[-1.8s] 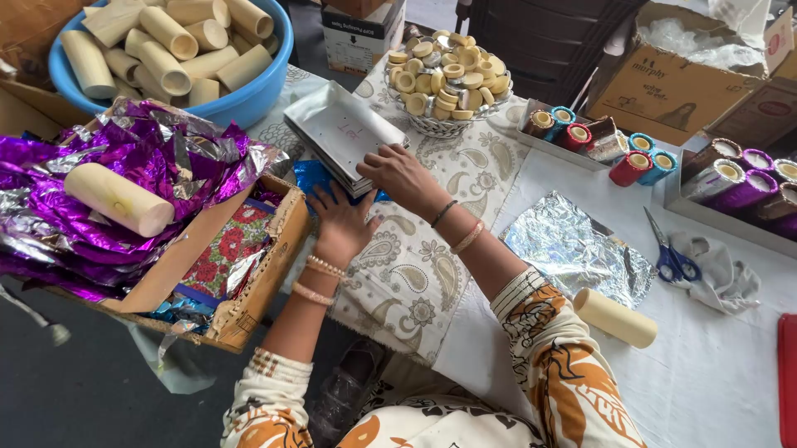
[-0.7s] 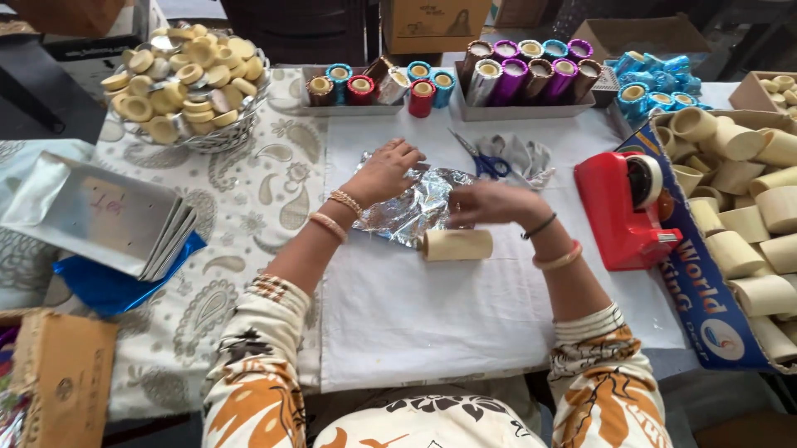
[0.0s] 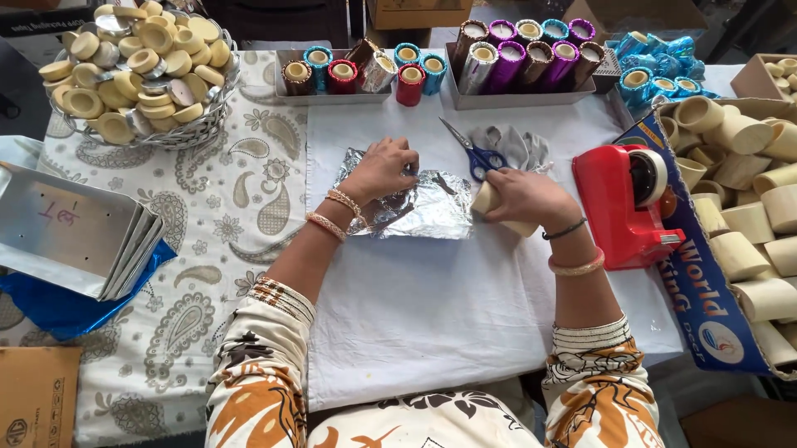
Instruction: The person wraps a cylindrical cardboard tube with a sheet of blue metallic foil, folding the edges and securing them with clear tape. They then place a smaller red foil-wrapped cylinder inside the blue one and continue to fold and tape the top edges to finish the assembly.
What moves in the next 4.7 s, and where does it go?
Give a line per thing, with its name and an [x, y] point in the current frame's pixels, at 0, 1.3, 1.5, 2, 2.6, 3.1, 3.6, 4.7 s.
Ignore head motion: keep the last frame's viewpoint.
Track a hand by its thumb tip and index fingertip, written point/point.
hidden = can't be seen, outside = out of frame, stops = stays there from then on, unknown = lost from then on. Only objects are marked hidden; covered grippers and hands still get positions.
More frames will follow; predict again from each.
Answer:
blue and silver foil sheet: [413, 203] [389, 215] [387, 218] [385, 223] [384, 218] [383, 213] [383, 217] [399, 196]
left hand: [416, 183]/[411, 170] [375, 185]/[368, 172] [376, 183]/[370, 164] [374, 182]/[373, 165] [373, 177]/[372, 172] [375, 176]/[377, 157] [378, 178]/[373, 171] [399, 225]/[376, 169]
right hand: [486, 219]/[492, 187] [395, 176]/[385, 149] [390, 179]/[382, 155] [391, 174]/[385, 164] [384, 171]/[392, 157] [390, 174]/[387, 156] [391, 175]/[389, 158] [411, 253]/[409, 239]

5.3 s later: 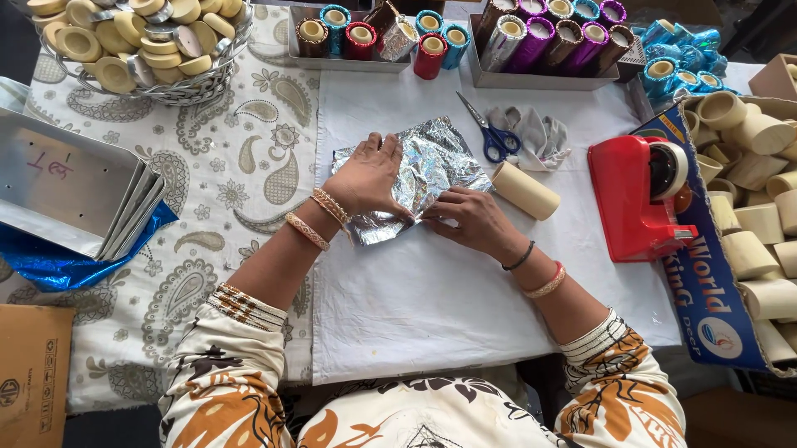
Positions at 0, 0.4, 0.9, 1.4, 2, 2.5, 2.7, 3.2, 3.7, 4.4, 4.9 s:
blue and silver foil sheet: [415, 175] [416, 176] [415, 175] [415, 175] [416, 174] [413, 182] [413, 186] [410, 193] stops
left hand: [411, 222]/[395, 140] [410, 224]/[395, 141] [409, 225]/[395, 141] [407, 228]/[395, 142] [407, 225]/[396, 143] [405, 228]/[396, 140] [405, 224]/[399, 141] [404, 216]/[400, 138] [402, 215]/[397, 136] [401, 213]/[395, 132] [389, 147]/[398, 121]
right hand: [426, 223]/[424, 215] [425, 218]/[428, 213] [428, 224]/[427, 217] [427, 212]/[430, 211] [428, 208]/[437, 211] [454, 181]/[451, 186] [442, 158]/[442, 163] [410, 134]/[413, 138] [404, 139]/[409, 140] [405, 138]/[407, 133] [420, 123]/[419, 120]

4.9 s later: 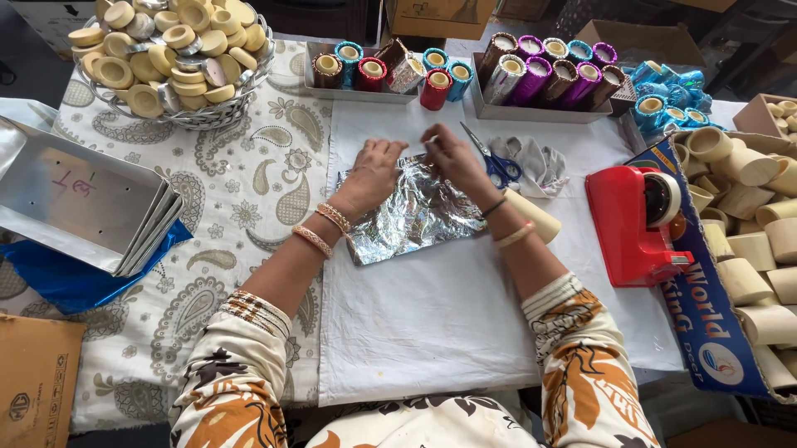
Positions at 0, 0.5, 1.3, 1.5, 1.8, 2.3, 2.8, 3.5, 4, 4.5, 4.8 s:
blue and silver foil sheet: [412, 209] [416, 216] [394, 225] [391, 226] [394, 224] [398, 221] [401, 220] [422, 188] [417, 193] [413, 191] [410, 192]
cardboard tube: [532, 217] [521, 215] [428, 204] [409, 216] [413, 212] [408, 204] [411, 201] [427, 199] hidden hidden hidden
left hand: [396, 167]/[405, 143] [410, 179]/[409, 159] [400, 171]/[396, 167] [398, 170]/[394, 166] [395, 170]/[393, 164] [380, 176]/[382, 157] [343, 221]/[369, 205] [394, 194]/[392, 181] [411, 180]/[406, 168] [397, 179]/[399, 175] [397, 158]/[395, 140]
right hand: [426, 145]/[425, 143] [506, 237]/[505, 185] [431, 228]/[410, 218] [430, 232]/[396, 230] [428, 217]/[403, 215] [424, 225]/[416, 196] [417, 221]/[420, 196] [449, 191]/[421, 199] [426, 206]/[432, 194] [424, 223]/[427, 202] [423, 226]/[428, 204]

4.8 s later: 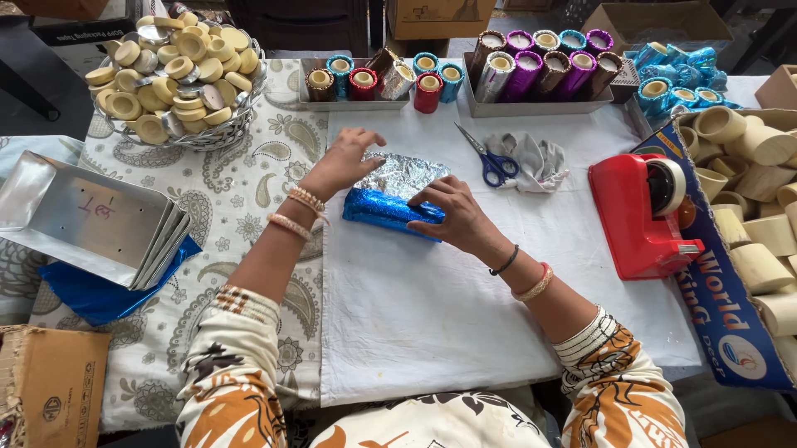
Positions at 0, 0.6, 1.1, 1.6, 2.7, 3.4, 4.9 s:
left hand: [384, 164]/[382, 147] [389, 231]/[392, 199] [387, 234]/[385, 202] [388, 235]/[381, 206] [377, 200]/[371, 160] [373, 190]/[375, 180] [387, 210]/[396, 202]
right hand: [408, 230]/[413, 207] [413, 219]/[414, 198] [404, 175]/[402, 153] [405, 198]/[406, 192] [412, 189]/[411, 174] [396, 228]/[385, 198] [401, 223]/[394, 188]

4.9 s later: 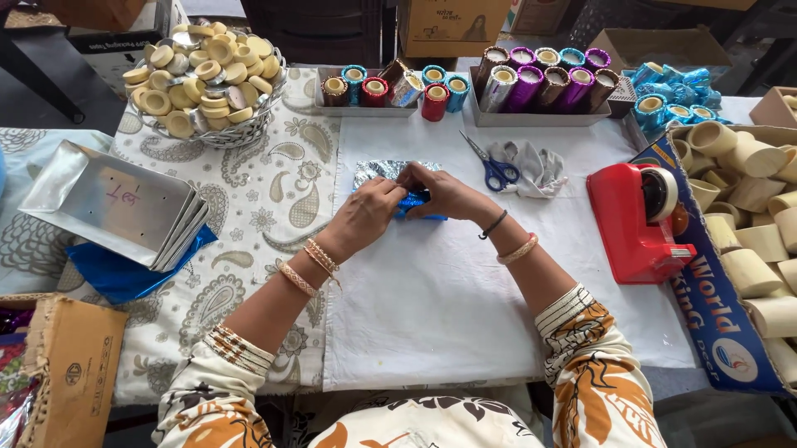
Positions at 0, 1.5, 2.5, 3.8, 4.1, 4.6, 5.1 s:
blue and silver foil sheet: [405, 190] [410, 196] [408, 198] [387, 195] [391, 194] [410, 194] [410, 193]
left hand: [393, 204]/[402, 197] [397, 206]/[405, 190] [396, 209]/[398, 192] [363, 192]/[358, 191] [387, 206]/[382, 179] [396, 206]/[402, 187] [395, 208]/[404, 182]
right hand: [407, 217]/[401, 183] [413, 173]/[412, 170] [411, 185]/[410, 181] [412, 212]/[403, 196] [412, 203]/[407, 191] [418, 178]/[421, 170] [418, 178]/[414, 174]

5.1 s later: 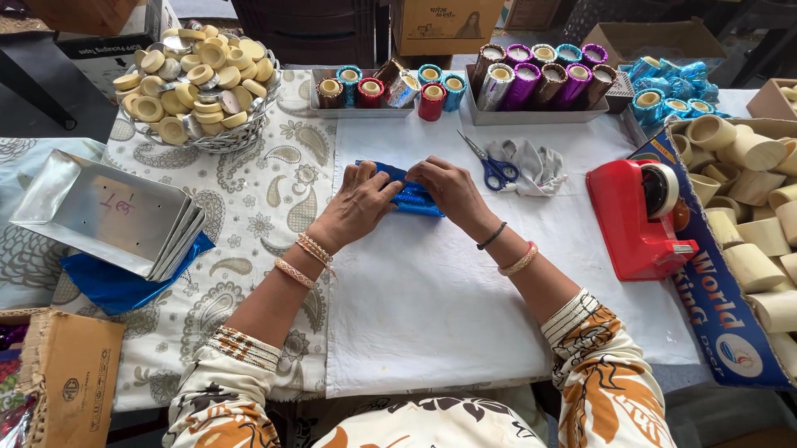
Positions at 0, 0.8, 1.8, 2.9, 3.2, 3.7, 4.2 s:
left hand: [393, 209]/[401, 184] [393, 207]/[392, 159] [374, 197]/[361, 195] [389, 196]/[404, 180] [389, 197]/[404, 181] [389, 196]/[404, 181] [389, 196]/[398, 185]
right hand: [415, 180]/[411, 176] [414, 196]/[408, 193] [415, 203]/[408, 195] [446, 190]/[436, 180] [443, 185]/[436, 171] [452, 179]/[460, 174] [422, 203]/[414, 182]

